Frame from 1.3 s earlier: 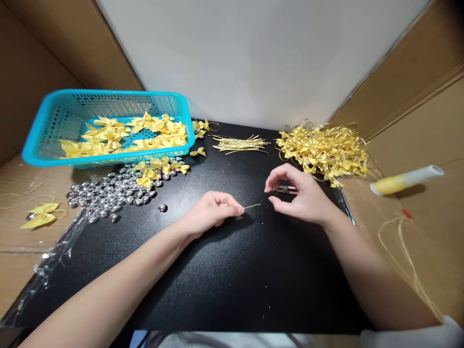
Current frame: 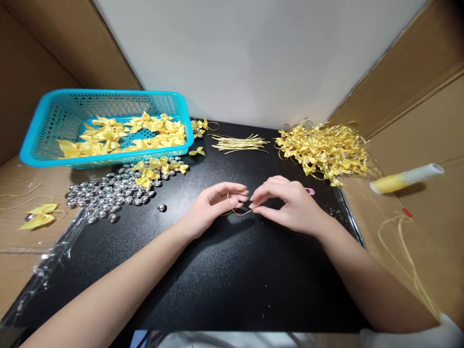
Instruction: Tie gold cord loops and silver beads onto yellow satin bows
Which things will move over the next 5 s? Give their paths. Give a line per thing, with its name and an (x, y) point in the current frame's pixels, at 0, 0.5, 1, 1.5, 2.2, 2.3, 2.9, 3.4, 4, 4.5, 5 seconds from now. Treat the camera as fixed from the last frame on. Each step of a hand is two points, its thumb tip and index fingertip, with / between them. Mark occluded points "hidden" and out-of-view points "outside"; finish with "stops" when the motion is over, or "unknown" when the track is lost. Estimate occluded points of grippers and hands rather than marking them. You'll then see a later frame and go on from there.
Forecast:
gold cord: (241, 213) (246, 206) (252, 210) (252, 210) (253, 206) (254, 207) (252, 204) (252, 205) (252, 207) (249, 203) (229, 162)
pink thread snips: (310, 191) (310, 191) (296, 190) (283, 194) (256, 220) (256, 221) (256, 223) (256, 223) (293, 205) (366, 217) (370, 224)
left hand: (243, 206)/(246, 193) (249, 208)/(245, 216) (251, 210)/(248, 217) (249, 209)/(248, 215) (250, 208)/(248, 213) (252, 208)/(250, 214) (251, 206)/(248, 211) (252, 207)/(250, 213) (252, 207)/(246, 215) (247, 203)/(242, 210) (229, 162)/(218, 171)
right hand: (254, 208)/(253, 206) (251, 206)/(248, 204) (299, 196)/(299, 187) (288, 199)/(287, 199) (260, 219)/(246, 225) (260, 218)/(247, 224) (259, 219)/(247, 225) (258, 218)/(249, 227) (295, 208)/(286, 206) (358, 213)/(362, 214) (239, 252)/(232, 219)

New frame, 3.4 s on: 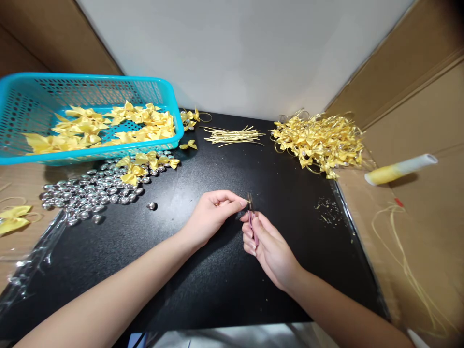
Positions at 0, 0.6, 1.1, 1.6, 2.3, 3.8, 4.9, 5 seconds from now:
gold cord: (248, 201) (248, 202) (244, 198) (221, 156) hidden (281, 222) (282, 216) (282, 215)
pink thread snips: (252, 220) (290, 200) (360, 208) (362, 213) stops
left hand: (247, 203)/(245, 209) (248, 203)/(242, 211) (243, 199)/(238, 206) (221, 156)/(209, 166) (293, 255)/(284, 256) (168, 169)/(173, 167) unknown
right hand: (254, 214)/(245, 223) (292, 202)/(283, 201) (352, 204)/(356, 205) (235, 249)/(227, 216) (258, 200)/(248, 204) (297, 198)/(293, 186) (286, 196)/(282, 198) (285, 196)/(281, 200)

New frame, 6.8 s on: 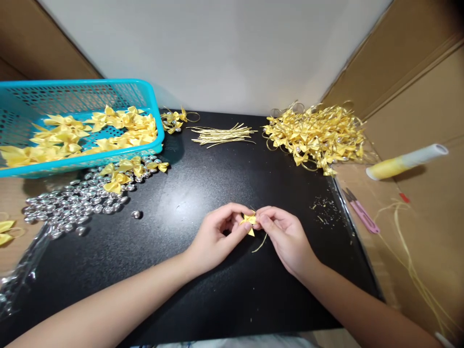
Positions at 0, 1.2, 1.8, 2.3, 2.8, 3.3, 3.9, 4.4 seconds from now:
left hand: (250, 225)/(253, 218) (247, 223)/(246, 214) (245, 235)/(248, 211) (244, 227)/(242, 197) (244, 230)/(244, 215) (244, 234)/(248, 214) (243, 236)/(248, 215) (246, 238)/(251, 217)
right hand: (260, 217)/(258, 227) (266, 229)/(261, 239) (257, 227)/(254, 233) (256, 227)/(252, 229) (254, 228)/(253, 232) (255, 231)/(253, 237) (257, 231)/(254, 238) (259, 229)/(254, 237)

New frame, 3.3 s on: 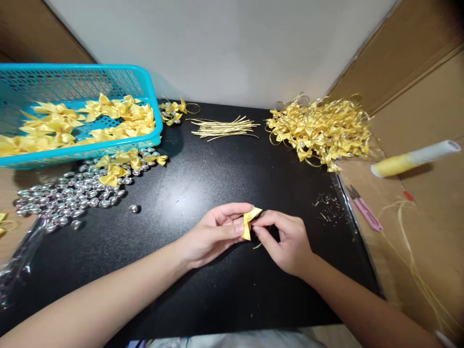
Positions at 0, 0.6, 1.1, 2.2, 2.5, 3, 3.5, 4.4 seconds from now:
yellow satin bow: (249, 221) (250, 223) (252, 225) (249, 223) (249, 223) (251, 224) (253, 228) (251, 233)
left hand: (246, 231)/(250, 209) (245, 232)/(250, 211) (248, 234)/(253, 213) (246, 232)/(250, 212) (246, 233)/(251, 213) (248, 235)/(252, 214) (253, 238)/(255, 217) (255, 234)/(263, 217)

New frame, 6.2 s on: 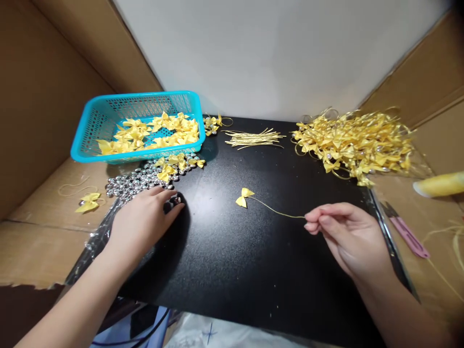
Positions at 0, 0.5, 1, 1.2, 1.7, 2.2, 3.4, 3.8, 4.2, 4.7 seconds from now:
gold cord: (279, 213) (272, 209) (270, 205) (269, 205) (268, 203) (268, 204) (271, 218) (268, 221) (328, 229) (323, 220)
yellow satin bow: (244, 197) (244, 197) (244, 197) (244, 197) (244, 197) (244, 197) (280, 216) (277, 214) (272, 215) (270, 216)
silver bead: (176, 200) (260, 212) (273, 218) (272, 218) (276, 225) hidden (280, 221) (275, 219) (268, 217) (264, 215)
left hand: (180, 202)/(177, 198) (263, 222)/(260, 212) (274, 225)/(270, 215) (272, 224)/(269, 215) (276, 232)/(279, 223) (274, 228)/(278, 230) (273, 207)/(274, 212) (292, 219)/(299, 213) (272, 220)/(276, 216) (274, 230)/(272, 212)
right hand: (318, 218)/(321, 213) (277, 231)/(276, 232) (279, 228)/(277, 231) (279, 227)/(277, 230) (277, 228)/(278, 233) (274, 233)/(270, 224) (280, 228)/(278, 213) (312, 229)/(307, 234) (424, 235)/(401, 236) (424, 220)/(412, 226)

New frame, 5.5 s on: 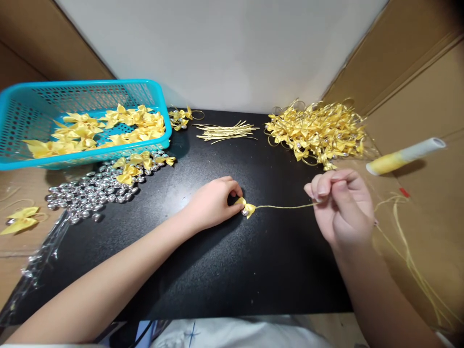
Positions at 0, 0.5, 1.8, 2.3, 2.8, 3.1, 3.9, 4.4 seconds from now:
gold cord: (287, 207) (287, 219) (288, 207) (286, 213) (274, 219) (254, 234) (247, 237) (267, 221)
yellow satin bow: (247, 208) (244, 209) (248, 235) (254, 233) (239, 195) (239, 200) (234, 200) (235, 197)
silver bead: (244, 212) (241, 212) (267, 233) (267, 233) (228, 211) (209, 228) hidden hidden
left hand: (244, 203)/(240, 201) (233, 202)/(243, 187) (242, 229)/(251, 232) (251, 233)/(253, 237) (239, 187)/(240, 193) (243, 195)/(243, 197) (246, 204)/(246, 200) (244, 201)/(248, 199)
right hand: (334, 181)/(330, 185) (340, 195)/(338, 196) (319, 170)/(319, 173) (319, 171)/(320, 174) (389, 222)/(383, 222) (354, 240)/(348, 245) unknown

